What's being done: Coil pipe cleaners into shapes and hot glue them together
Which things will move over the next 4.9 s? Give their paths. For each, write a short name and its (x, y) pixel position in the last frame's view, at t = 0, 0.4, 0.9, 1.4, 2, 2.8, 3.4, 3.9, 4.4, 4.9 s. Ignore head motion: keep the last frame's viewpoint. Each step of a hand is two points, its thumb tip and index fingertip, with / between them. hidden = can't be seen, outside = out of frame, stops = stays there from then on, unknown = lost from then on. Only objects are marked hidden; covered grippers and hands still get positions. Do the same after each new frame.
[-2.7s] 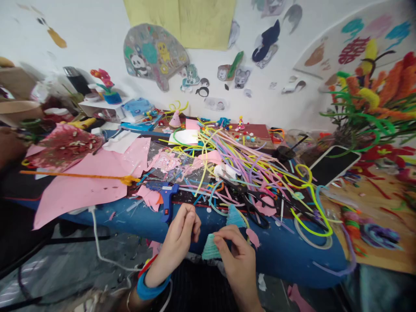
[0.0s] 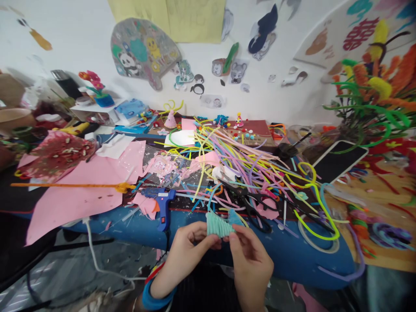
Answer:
mint green pipe cleaner triangle: (218, 226) (218, 226) (215, 229) (211, 233) (209, 233) (200, 235) (217, 253) (220, 278) (195, 244) (155, 241)
left hand: (219, 236)/(219, 236) (218, 234)/(222, 234) (220, 237)/(223, 237) (210, 230)/(215, 239) (208, 229)/(214, 234) (199, 229)/(194, 223) (216, 241)/(209, 246) (226, 266)/(215, 264) (194, 229)/(197, 217) (147, 230)/(164, 219)
right hand: (231, 235)/(232, 231) (231, 230)/(232, 226) (228, 232)/(226, 227) (225, 236)/(223, 230) (230, 239)/(224, 238) (256, 247)/(253, 242) (230, 246)/(224, 236) (239, 250)/(223, 249) (203, 259)/(196, 249) (158, 251)/(152, 236)

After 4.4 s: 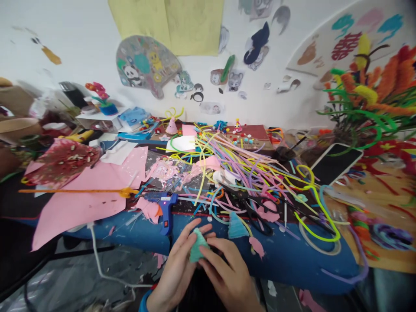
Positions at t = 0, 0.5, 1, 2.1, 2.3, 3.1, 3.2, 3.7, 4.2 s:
mint green pipe cleaner triangle: (198, 247) (158, 244) (166, 237) (137, 234) (140, 228) (138, 232) (140, 234) (146, 239) (138, 232)
blue hot glue gun: (166, 206) (166, 206) (166, 206) (166, 206) (167, 205) (175, 219) (177, 218) (184, 219) (186, 236)
left hand: (196, 232)/(199, 220) (151, 233)/(168, 222) (158, 237)/(166, 234) (131, 220)/(144, 215) (136, 215)/(147, 207) (132, 218)/(143, 217) (135, 220)/(146, 219) (134, 232)/(147, 224) (123, 235)/(134, 222)
right hand: (206, 261)/(199, 251) (162, 253)/(156, 239) (169, 235)/(155, 251) (162, 217)/(170, 220) (164, 212)/(170, 214) (147, 230)/(154, 232) (149, 229)/(154, 228) (159, 229)/(164, 225) (165, 238)/(172, 244)

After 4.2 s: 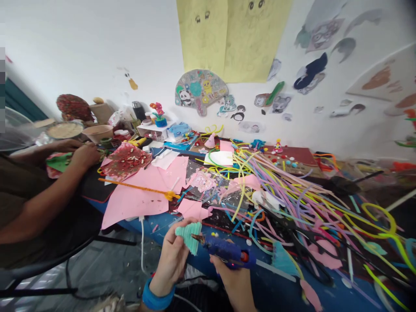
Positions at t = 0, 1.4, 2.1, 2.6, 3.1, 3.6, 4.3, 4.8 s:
mint green pipe cleaner triangle: (191, 236) (190, 242) (186, 241) (184, 241) (184, 240) (184, 240) (182, 238) (178, 233)
left hand: (181, 234)/(185, 224) (179, 248)/(185, 235) (177, 246)/(182, 233) (174, 245)/(180, 233) (175, 244)/(179, 233) (175, 244)/(178, 233) (172, 243)/(176, 232) (168, 239)/(171, 226)
right hand: (211, 249)/(216, 257) (212, 251)/(213, 254) (215, 247)/(215, 241) (216, 247)/(213, 246) (216, 247)/(214, 241) (216, 246)/(214, 247) (215, 253)/(218, 262) (212, 258)/(219, 269)

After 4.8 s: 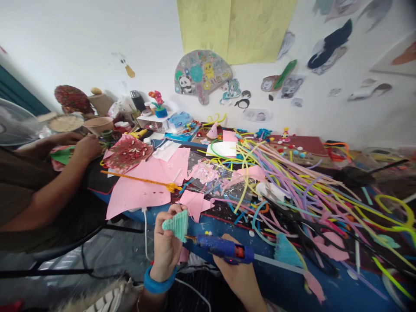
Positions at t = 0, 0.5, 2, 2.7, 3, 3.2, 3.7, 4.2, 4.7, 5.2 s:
mint green pipe cleaner triangle: (178, 225) (184, 230) (181, 229) (174, 226) (179, 228) (182, 232) (183, 234) (182, 232) (181, 228) (184, 228)
blue hot glue gun: (223, 248) (228, 247) (223, 248) (222, 248) (225, 248) (227, 248) (228, 247) (224, 250) (224, 257) (221, 259)
left hand: (168, 231)/(171, 219) (177, 239)/(179, 225) (174, 238)/(175, 225) (166, 234)/(168, 221) (171, 236)/(172, 224) (174, 241)/(177, 228) (175, 245)/(178, 231) (175, 241)/(178, 228) (174, 235)/(175, 223) (179, 236)/(179, 223)

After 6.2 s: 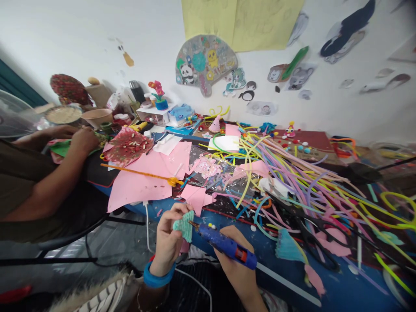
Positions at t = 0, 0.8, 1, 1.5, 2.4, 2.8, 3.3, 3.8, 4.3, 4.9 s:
mint green pipe cleaner triangle: (185, 225) (143, 212) (147, 214) (149, 214) (221, 243) (251, 253) (280, 263) (319, 258) (324, 255) (314, 261)
blue layered pipe cleaner triangle: (287, 247) (287, 247) (287, 247) (287, 247) (287, 247) (287, 247) (287, 247) (285, 244) (283, 242) (288, 255)
blue hot glue gun: (227, 246) (217, 205) (209, 192) (205, 186) stops
left hand: (179, 232)/(180, 220) (129, 219)/(134, 208) (134, 219)/(139, 208) (136, 219)/(140, 208) (208, 233)/(215, 232) (242, 238)/(248, 242) (256, 243)/(273, 237) (281, 256)/(283, 230) (292, 259)/(290, 237) (302, 282)/(292, 247)
right hand: (217, 239)/(218, 246) (220, 211)/(214, 212) (210, 197)/(207, 197) (212, 186)/(210, 193) (231, 264)/(231, 234) (258, 258)/(251, 262) (284, 270)/(275, 271) (329, 272)/(321, 271) (332, 265)/(318, 250) (327, 276)/(325, 288)

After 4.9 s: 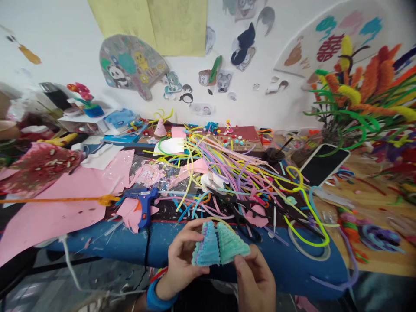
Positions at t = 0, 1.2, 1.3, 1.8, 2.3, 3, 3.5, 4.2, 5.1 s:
mint green pipe cleaner triangle: (230, 244) (223, 249) (222, 249) (219, 249) (218, 248) (216, 240) (227, 242) (211, 273) (210, 267)
blue layered pipe cleaner triangle: (207, 248) (206, 250) (206, 250) (207, 249) (209, 249) (209, 244) (223, 248) (214, 264) (210, 252)
left hand: (206, 273)/(202, 240) (210, 281)/(204, 243) (210, 280)/(204, 244) (210, 279)/(204, 243) (211, 279)/(206, 244) (205, 275)/(208, 236) (206, 271)/(215, 246) (212, 278)/(214, 252) (210, 281)/(212, 253)
right hand: (236, 255)/(238, 266) (226, 261)/(229, 274) (225, 262)/(227, 276) (220, 265)/(218, 268) (222, 270)/(219, 253) (217, 267)/(215, 242) (219, 254)/(226, 244) (213, 278)/(216, 257) unknown

